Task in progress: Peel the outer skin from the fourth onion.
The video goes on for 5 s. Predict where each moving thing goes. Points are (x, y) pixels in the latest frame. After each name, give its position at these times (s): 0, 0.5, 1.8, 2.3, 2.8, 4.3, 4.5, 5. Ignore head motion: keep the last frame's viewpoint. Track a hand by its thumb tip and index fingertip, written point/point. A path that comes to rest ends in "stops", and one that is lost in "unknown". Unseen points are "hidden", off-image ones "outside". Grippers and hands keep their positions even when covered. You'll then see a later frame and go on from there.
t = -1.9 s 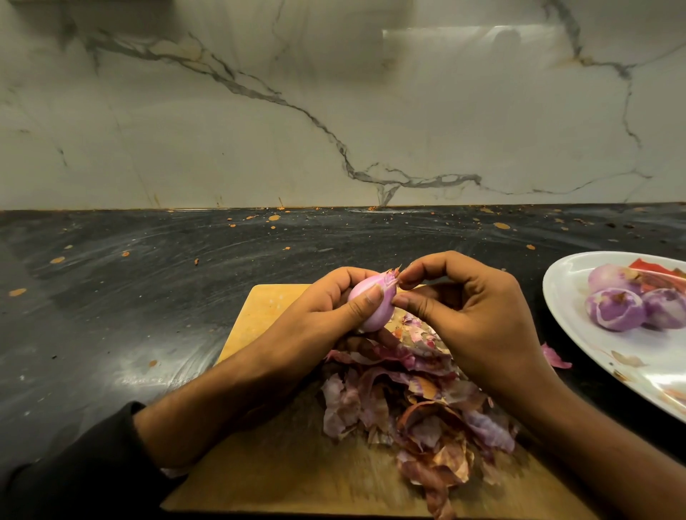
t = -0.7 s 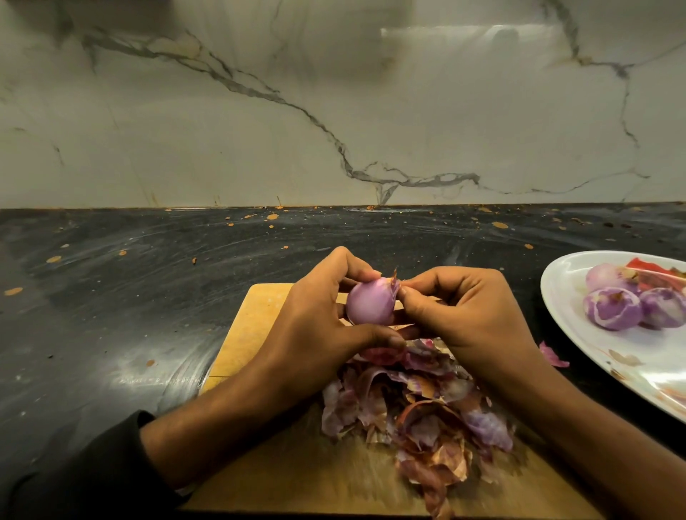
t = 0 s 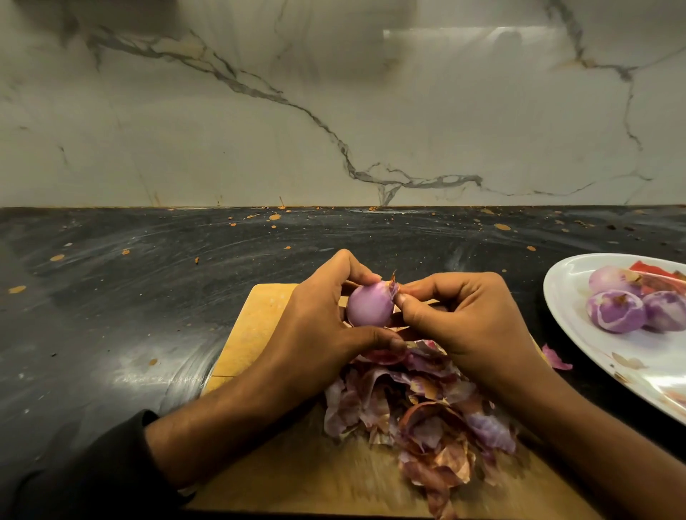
small purple onion: (371, 305) (382, 299) (376, 296) (381, 290) (375, 291) (365, 277) stops
left hand: (408, 342)/(380, 288) (394, 307)/(397, 278) (392, 303)/(394, 273) (383, 297)/(392, 267) (385, 306)/(386, 270) (367, 284)/(371, 254) stops
right hand: (395, 300)/(392, 303) (405, 292)/(406, 296) (397, 298)/(396, 289) (414, 286)/(406, 284) (407, 295)/(401, 289) (406, 302)/(393, 300) (407, 306)/(391, 294) (389, 324)/(387, 296)

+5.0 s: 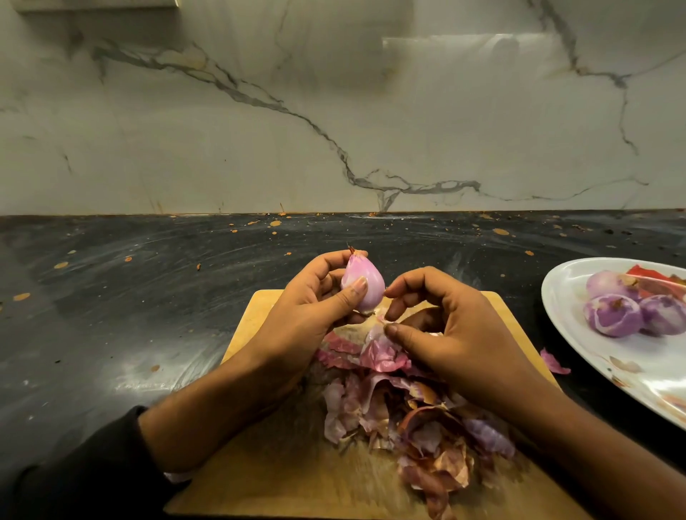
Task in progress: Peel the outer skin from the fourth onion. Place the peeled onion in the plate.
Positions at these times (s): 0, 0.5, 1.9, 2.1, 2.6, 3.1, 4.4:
small purple onion: (362, 283) (373, 282) (669, 300) outside (678, 328) (669, 332) (664, 342)
left hand: (362, 287)/(366, 258) (374, 294)/(370, 261) (675, 300)/(663, 269) outside/(678, 282) (671, 328)/(666, 295) (673, 331)/(667, 299) (541, 325)/(550, 306)
right hand: (388, 329)/(386, 301) (388, 312)/(397, 272) outside/(678, 276) outside outside (675, 330)/(683, 315) (561, 354)/(550, 311)

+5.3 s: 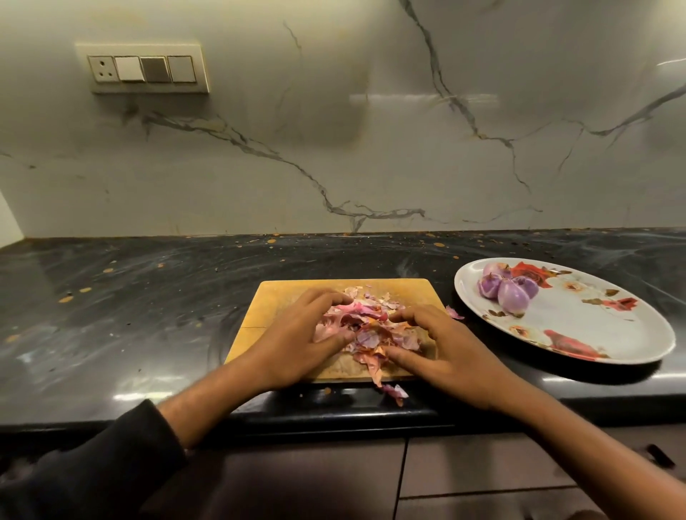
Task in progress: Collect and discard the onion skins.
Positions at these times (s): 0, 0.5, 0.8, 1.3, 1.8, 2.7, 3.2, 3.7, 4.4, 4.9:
wooden cutting board: (343, 328) (343, 328) (343, 328) (345, 321) (341, 297) (341, 294) (341, 294) (341, 292) (343, 285) (341, 259)
pile of onion skins: (368, 327) (364, 327) (364, 324) (356, 306) (348, 277) (353, 322) stops
left hand: (352, 334)/(354, 300) (371, 379)/(382, 356) (368, 366)/(377, 347) (358, 332)/(367, 321) (347, 300)/(356, 291) (284, 276)/(264, 266) (277, 270)/(260, 274) (268, 265)/(260, 271) (263, 239)/(257, 245) (254, 211)/(244, 216)
right hand: (387, 354)/(385, 318) (389, 385)/(374, 375) (385, 355)/(379, 350) (371, 329)/(372, 324) (359, 298)/(360, 294) (388, 273)/(402, 267) (404, 269)/(410, 264) (415, 273)/(411, 277) (417, 249)/(416, 247) (427, 227)/(430, 220)

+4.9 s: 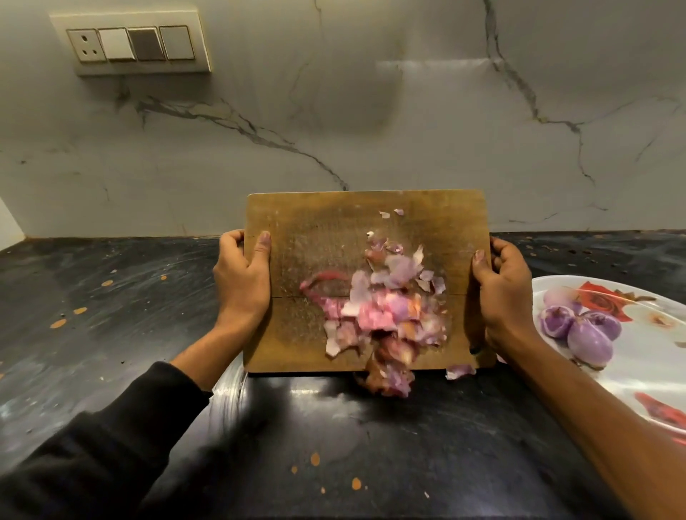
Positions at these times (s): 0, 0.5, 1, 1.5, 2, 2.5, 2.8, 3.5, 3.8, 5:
wooden cutting board: (369, 282) (371, 273) (372, 271) (374, 261) (370, 257) (371, 257) (369, 258) (361, 257) (360, 268) (358, 276)
left hand: (264, 230)/(253, 233) (255, 227)/(242, 226) (249, 239)/(250, 253) (246, 240)/(244, 247) (245, 237)/(246, 243) (248, 239)/(251, 241) (250, 256)/(256, 256) (270, 241)/(278, 251) (280, 251)/(274, 254) (285, 264)/(279, 276)
right hand: (480, 249)/(482, 237) (493, 248)/(494, 237) (495, 250)/(483, 260) (498, 247)/(488, 257) (492, 252)/(481, 256) (490, 247)/(478, 251) (483, 251)/(473, 236) (446, 249)/(433, 252) (441, 262)/(437, 264) (432, 268)/(432, 269)

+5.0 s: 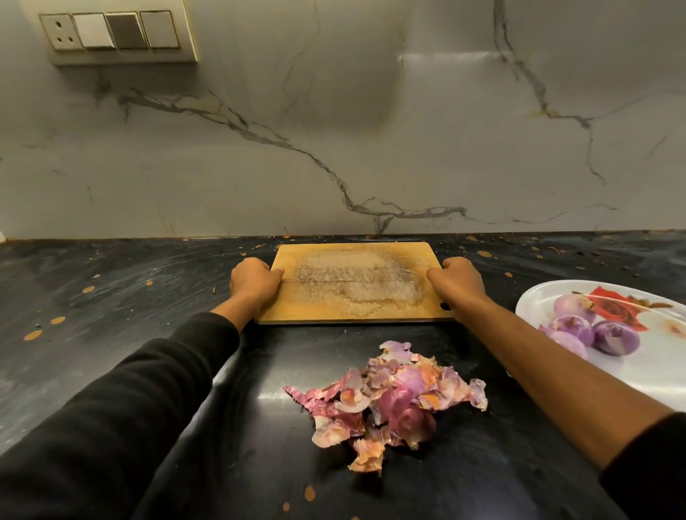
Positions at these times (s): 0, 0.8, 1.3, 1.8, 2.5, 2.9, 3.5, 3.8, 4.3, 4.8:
pile of onion skins: (386, 403) (386, 403) (392, 406) (398, 405) (391, 435) (385, 430) (391, 434) (391, 419) (391, 409) (390, 392)
left hand: (279, 268)/(273, 281) (365, 461)/(310, 344) (403, 480)/(328, 352) (420, 437)/(349, 330) outside/(311, 367) (420, 495)/(325, 361) (415, 512)/(336, 350) (429, 430)/(353, 329) (406, 359)/(390, 343) (370, 351)/(385, 340)
right hand: (436, 273)/(436, 275) (450, 371)/(482, 344) (452, 373)/(466, 334) (430, 346)/(418, 332) (450, 417)/(440, 340) (407, 409)/(418, 333) outside/(417, 346) (382, 491)/(404, 323) (359, 442)/(370, 342) (368, 393)/(373, 346)

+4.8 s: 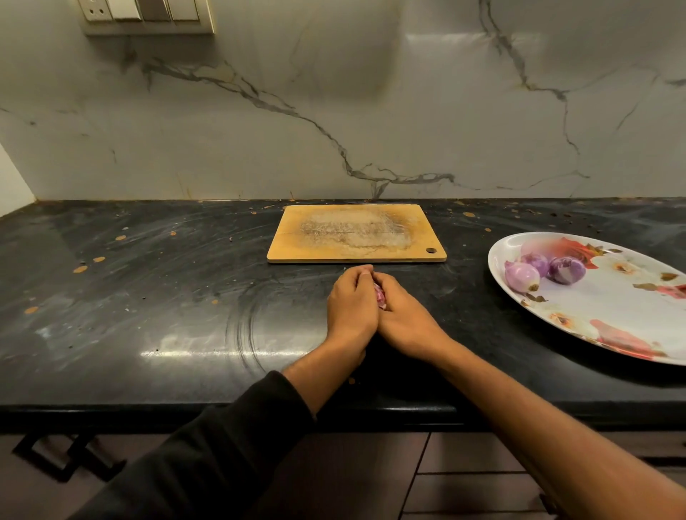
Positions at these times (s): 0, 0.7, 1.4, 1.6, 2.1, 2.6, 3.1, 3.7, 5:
pile of onion skins: (379, 300) (378, 316) (375, 293) (364, 292) (349, 297) (338, 285) (236, 283) outside outside
left hand: (364, 272)/(376, 267) (364, 262)/(383, 284) (368, 279)/(376, 274) (355, 278)/(368, 277) (344, 271)/(354, 270) (334, 258)/(342, 252) (224, 254)/(233, 245) outside outside
right hand: (362, 300)/(366, 270) (377, 290)/(371, 283) (385, 259)/(354, 273) (378, 270)/(360, 266) (353, 273)/(348, 265) (344, 257)/(334, 250) (234, 252)/(224, 246) outside outside

